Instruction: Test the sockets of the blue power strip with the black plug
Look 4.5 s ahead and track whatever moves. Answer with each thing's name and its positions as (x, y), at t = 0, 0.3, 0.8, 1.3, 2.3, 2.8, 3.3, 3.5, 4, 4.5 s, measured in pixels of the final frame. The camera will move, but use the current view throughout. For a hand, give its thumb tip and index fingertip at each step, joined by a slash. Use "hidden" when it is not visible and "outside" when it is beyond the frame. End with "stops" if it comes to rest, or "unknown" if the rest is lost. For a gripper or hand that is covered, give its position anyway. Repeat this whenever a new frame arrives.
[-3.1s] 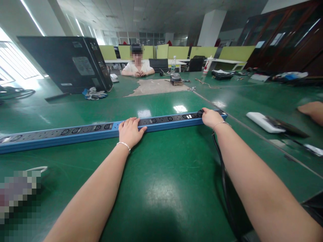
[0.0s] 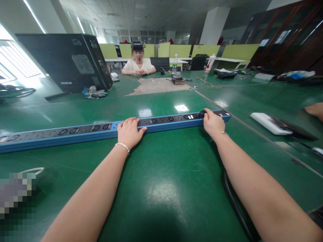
black plug with cord: (203, 113) (187, 113) (180, 115) (178, 117) (149, 120) (146, 121) (143, 123) stops
left hand: (145, 127)/(139, 120) (145, 127)/(140, 120) (145, 127)/(140, 120) (145, 127)/(140, 120) (145, 128)/(140, 120) (145, 128)/(140, 120) (145, 128)/(140, 121) (142, 128)/(140, 121) (139, 126)/(140, 121) (139, 126)/(140, 120)
right hand: (207, 113)/(207, 108) (193, 111)/(190, 107) (182, 115)/(183, 112) (180, 118)/(180, 114) (150, 115)/(147, 114) unknown

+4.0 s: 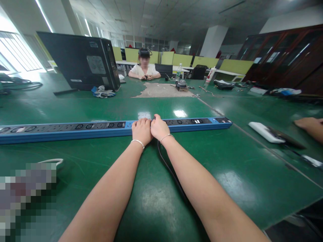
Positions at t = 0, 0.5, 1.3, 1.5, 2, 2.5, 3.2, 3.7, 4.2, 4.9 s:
black plug with cord: (153, 123) (152, 124) (158, 124) (158, 123) (158, 124) (145, 110) (125, 121) (128, 124) (128, 124) (93, 121)
left hand: (152, 127)/(152, 122) (151, 127)/(152, 121) (156, 127)/(159, 118) (155, 125)/(159, 118) (159, 124)/(159, 120) (147, 112)/(145, 106) (130, 123)/(128, 117) (132, 126)/(130, 120) (130, 124)/(128, 118) (98, 123)/(96, 118)
right hand: (153, 121)/(154, 116) (155, 123)/(155, 119) (164, 125)/(167, 116) (177, 125)/(174, 119) (169, 127)/(169, 121) stops

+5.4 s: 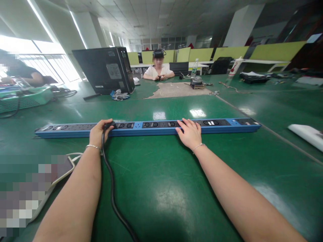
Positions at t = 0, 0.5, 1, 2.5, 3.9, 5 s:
black plug with cord: (108, 125) (109, 124) (104, 116) (136, 125) (163, 120) (163, 123)
left hand: (113, 127)/(111, 121) (113, 127)/(111, 121) (112, 120)/(107, 115) (138, 127)/(138, 121) (164, 122)/(164, 118) (160, 127)/(159, 119)

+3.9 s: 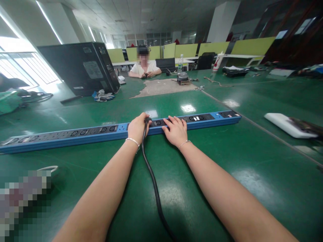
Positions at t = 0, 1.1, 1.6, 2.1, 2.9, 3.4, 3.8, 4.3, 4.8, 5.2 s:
black plug with cord: (148, 120) (148, 123) (168, 116) (186, 110) (185, 115) (186, 116) (184, 118) (191, 103) (211, 112) (211, 112)
left hand: (150, 122)/(149, 118) (145, 127)/(145, 119) (147, 129)/(146, 122) (155, 131)/(146, 120) stops

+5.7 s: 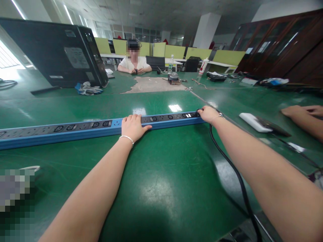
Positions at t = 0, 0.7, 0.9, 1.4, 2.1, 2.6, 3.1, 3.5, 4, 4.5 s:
black plug with cord: (199, 112) (200, 111) (212, 101) (208, 110) (206, 112) (204, 107) (201, 110) stops
right hand: (198, 111)/(200, 113) (200, 110)/(202, 112) (212, 100)/(212, 103) (209, 109)/(210, 112) (205, 112)/(207, 112) (206, 106)/(206, 110) (201, 109)/(202, 112) (202, 109)/(203, 112) (199, 111)/(201, 114) (199, 112)/(201, 115)

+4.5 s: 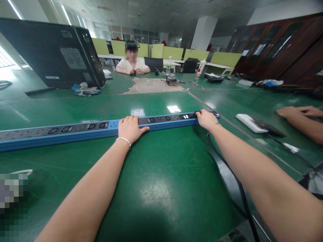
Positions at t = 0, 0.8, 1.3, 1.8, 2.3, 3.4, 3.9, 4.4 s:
black plug with cord: (197, 114) (177, 113) (176, 114) (175, 116) (172, 104) (143, 119) (141, 120) (141, 122)
right hand: (197, 113)/(199, 116) (177, 112)/(178, 113) (176, 113)/(178, 115) (176, 115)/(177, 117) (175, 102)/(174, 105) (144, 115)/(146, 114) (140, 117)/(142, 116) (139, 117)/(142, 115)

